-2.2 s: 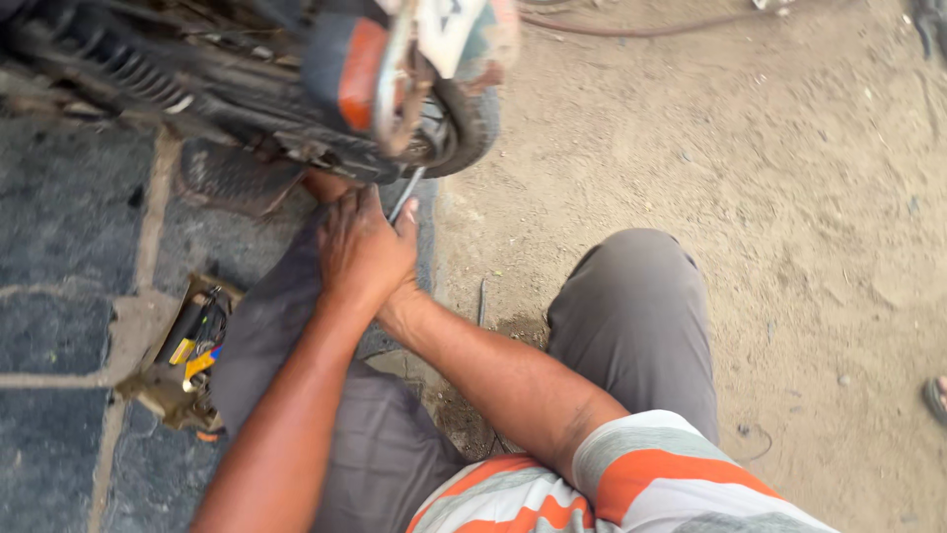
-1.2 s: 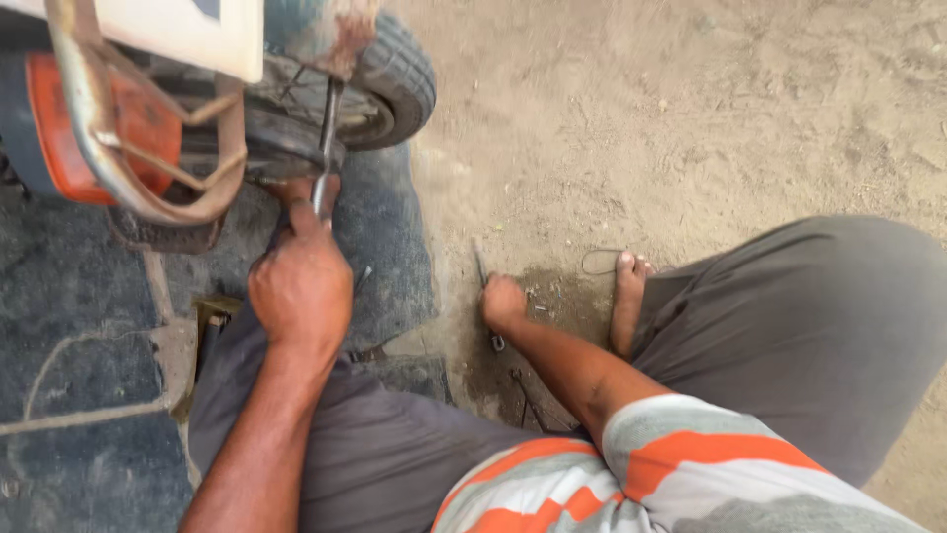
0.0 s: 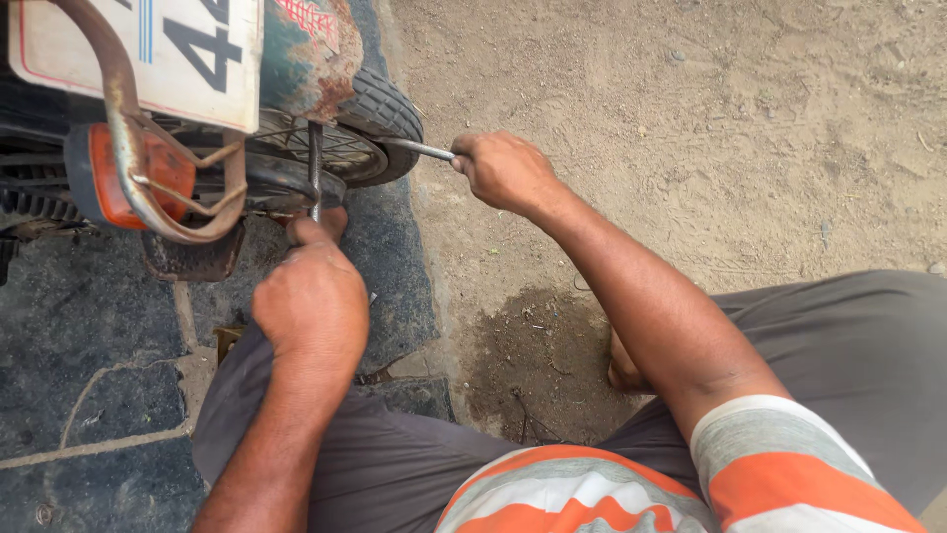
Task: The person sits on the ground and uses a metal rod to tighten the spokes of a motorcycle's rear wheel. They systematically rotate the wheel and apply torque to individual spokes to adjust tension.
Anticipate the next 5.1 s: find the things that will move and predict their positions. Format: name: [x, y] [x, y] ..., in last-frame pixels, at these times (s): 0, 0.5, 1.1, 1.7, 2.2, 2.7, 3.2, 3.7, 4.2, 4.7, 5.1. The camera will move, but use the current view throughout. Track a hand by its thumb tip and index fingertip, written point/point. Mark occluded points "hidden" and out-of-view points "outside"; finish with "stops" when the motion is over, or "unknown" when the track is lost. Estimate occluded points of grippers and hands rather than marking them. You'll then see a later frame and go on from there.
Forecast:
steel tire lever rod: [315, 175] [314, 179] hidden hidden hidden hidden hidden [261, 211] [384, 238] [428, 189] [423, 153]
steel tire lever rod: [426, 150] [407, 164] [395, 174] [297, 211] [277, 237] [258, 229] [316, 205] [504, 97] [487, 273] [498, 264] [498, 264]
left hand: [321, 247]/[294, 239] [314, 256]/[296, 239] [267, 200]/[246, 166] [244, 205]/[233, 170] [253, 209]/[233, 178] [241, 198]/[213, 153] [250, 211]/[210, 179] [244, 227]/[232, 212] [388, 265]/[388, 258] [326, 123]/[289, 110] [318, 112]/[301, 85]
right hand: [453, 161]/[460, 164] [433, 187]/[434, 196] [454, 194]/[449, 201] [368, 240]/[368, 239] [331, 242]/[348, 223] [305, 216]/[316, 205] [378, 242]/[381, 226] [577, 106]/[568, 114] [519, 261]/[516, 257] [468, 222]/[467, 203] [469, 181]/[462, 164]

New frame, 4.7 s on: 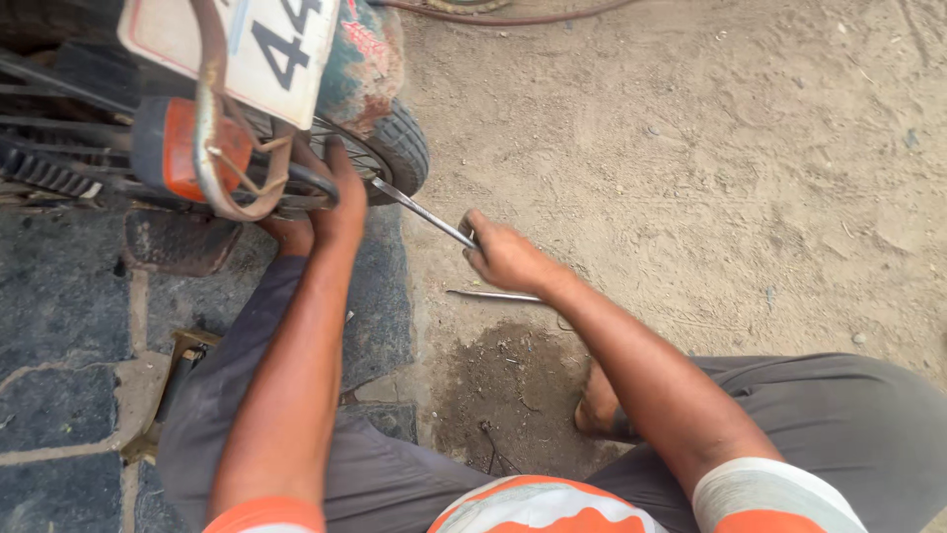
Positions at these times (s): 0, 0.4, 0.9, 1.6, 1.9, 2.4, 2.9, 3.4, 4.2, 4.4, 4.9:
steel tire lever rod: [426, 215] [431, 179] [415, 172] [343, 205] [340, 185] [338, 197] [346, 193] [328, 185] [311, 180] [311, 179] [319, 175]
steel tire lever rod: [497, 295] [497, 295] [497, 295] [497, 295] [497, 295] [497, 295] [497, 295] [499, 294] [449, 194] [452, 184] [445, 164]
left hand: [337, 141]/[301, 125] [338, 129]/[322, 103] [350, 117]/[311, 97] [352, 128]/[325, 98] [339, 129]/[302, 99] [327, 237]/[298, 220] [332, 252]/[318, 233] [321, 228]/[295, 226] [299, 238]/[282, 221] [298, 239]/[279, 223] [310, 243]/[287, 232]
right hand: [460, 250]/[460, 232] [470, 209]/[464, 194] [444, 199]/[446, 183] [318, 248]/[323, 238] [278, 234]/[294, 225] [234, 299]/[248, 282] [319, 285]/[324, 273] [476, 296]/[476, 286] [481, 215]/[484, 214] [474, 208]/[475, 200] [470, 179]/[471, 178]

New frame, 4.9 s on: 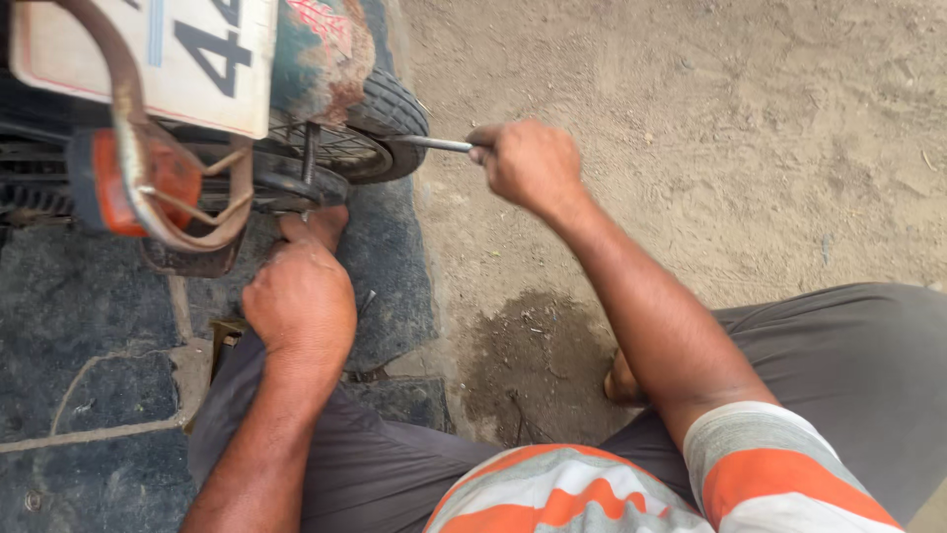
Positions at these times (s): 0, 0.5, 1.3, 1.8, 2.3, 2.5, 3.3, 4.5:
steel tire lever rod: [436, 144] [428, 172] [384, 185] [296, 217] [326, 200] [334, 195] [398, 188] [356, 202]
left hand: [309, 240]/[285, 230] [314, 233]/[297, 231] [272, 186]/[234, 158] [239, 182]/[225, 142] [245, 178]/[220, 148] [254, 174]/[232, 148] [259, 158]/[201, 112] [311, 201]/[292, 162]
right hand: [473, 150]/[476, 147] [458, 184]/[463, 184] [439, 216]/[425, 221] [355, 246]/[359, 235] [329, 224]/[344, 191] [356, 229]/[375, 208] [448, 221]/[447, 205] [407, 231]/[406, 229]

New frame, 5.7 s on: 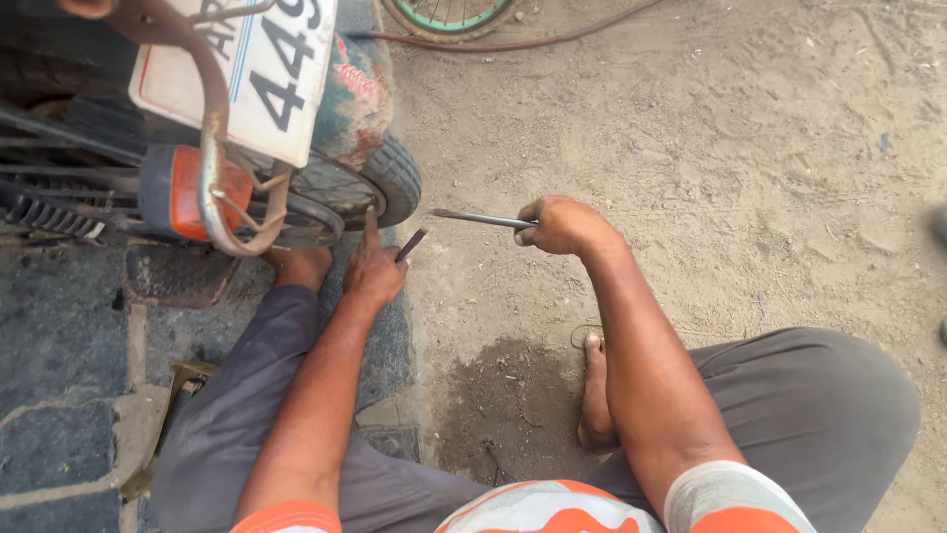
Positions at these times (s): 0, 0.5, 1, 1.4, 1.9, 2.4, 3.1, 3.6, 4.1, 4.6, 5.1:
steel tire lever rod: [410, 246] [430, 254] [430, 254] [430, 254] [430, 254] [430, 254] [430, 254] [430, 254] [437, 247] [430, 293] [436, 292]
steel tire lever rod: [485, 219] [431, 202] [423, 208] [425, 208] [359, 241] [343, 235] [348, 222] [349, 224] [301, 238] [295, 226] [289, 212]
left hand: [407, 263]/[398, 254] [356, 194]/[316, 175] [355, 162]/[338, 135] [345, 146]/[311, 120] [362, 159]/[331, 133] [355, 167]/[318, 141] [324, 264]/[300, 271] [332, 270]/[324, 258] [277, 260]/[267, 262] [249, 250]/[231, 251] [283, 250]/[267, 261]
right hand: [517, 241]/[520, 237] [467, 227]/[463, 212] [459, 233]/[456, 223] [448, 234]/[442, 228] [327, 278]/[326, 280] [274, 279]/[265, 287] [268, 346]/[270, 353] [288, 393]/[289, 397] [440, 257]/[440, 249] [443, 288]/[428, 279] [455, 290]/[453, 289]

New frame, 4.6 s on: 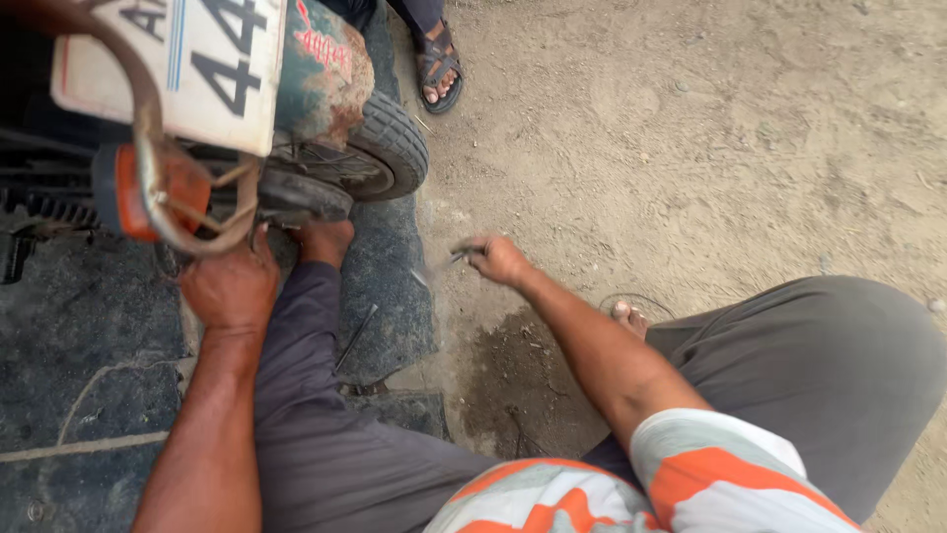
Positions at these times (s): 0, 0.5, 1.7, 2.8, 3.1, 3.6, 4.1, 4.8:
steel tire lever rod: [444, 265] [446, 267] [417, 182] [365, 219] [346, 223] [297, 240] [366, 235] [375, 184]
steel tire lever rod: [304, 202] [293, 189] [316, 176] hidden hidden hidden hidden hidden
left hand: [261, 228]/[245, 229] [290, 228]/[277, 240] [319, 244]/[315, 253] [292, 201]/[271, 162] [290, 201]/[246, 152] [286, 191]/[260, 155] [254, 184]/[226, 150] [244, 197]/[209, 162]
right hand: [463, 256]/[448, 246] [473, 259]/[472, 258] [451, 189]/[469, 193] [404, 262]/[403, 262] [391, 263]/[392, 265] [327, 239]/[338, 220] [438, 246]/[437, 234] [467, 211]/[461, 187]

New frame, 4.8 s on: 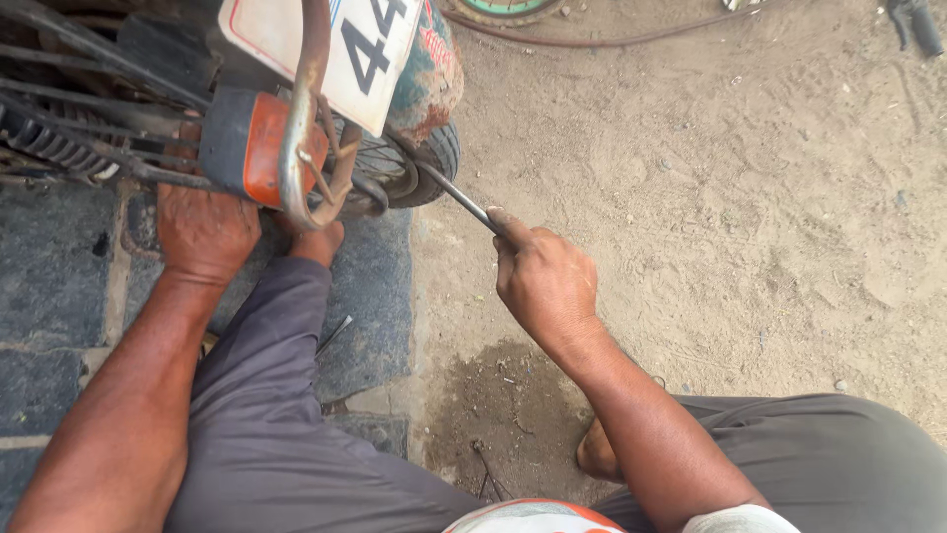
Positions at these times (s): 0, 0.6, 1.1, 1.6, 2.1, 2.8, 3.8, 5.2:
steel tire lever rod: [462, 198] [469, 184] [486, 184] [502, 149] [470, 193] [495, 174] [526, 163] [519, 121]
left hand: [251, 179]/[222, 134] [248, 217]/[199, 186] [235, 184]/[221, 177] [228, 195]/[223, 204] [228, 199]/[223, 194] [209, 190]/[213, 208] [228, 206]/[226, 219] [231, 203]/[224, 210]
right hand: [502, 239]/[496, 214] [511, 212]/[506, 196] [516, 201]/[514, 187] [525, 159]/[534, 147] [497, 218]/[507, 211] [533, 199]/[544, 189] [528, 154]/[551, 135] [533, 137]/[525, 113]

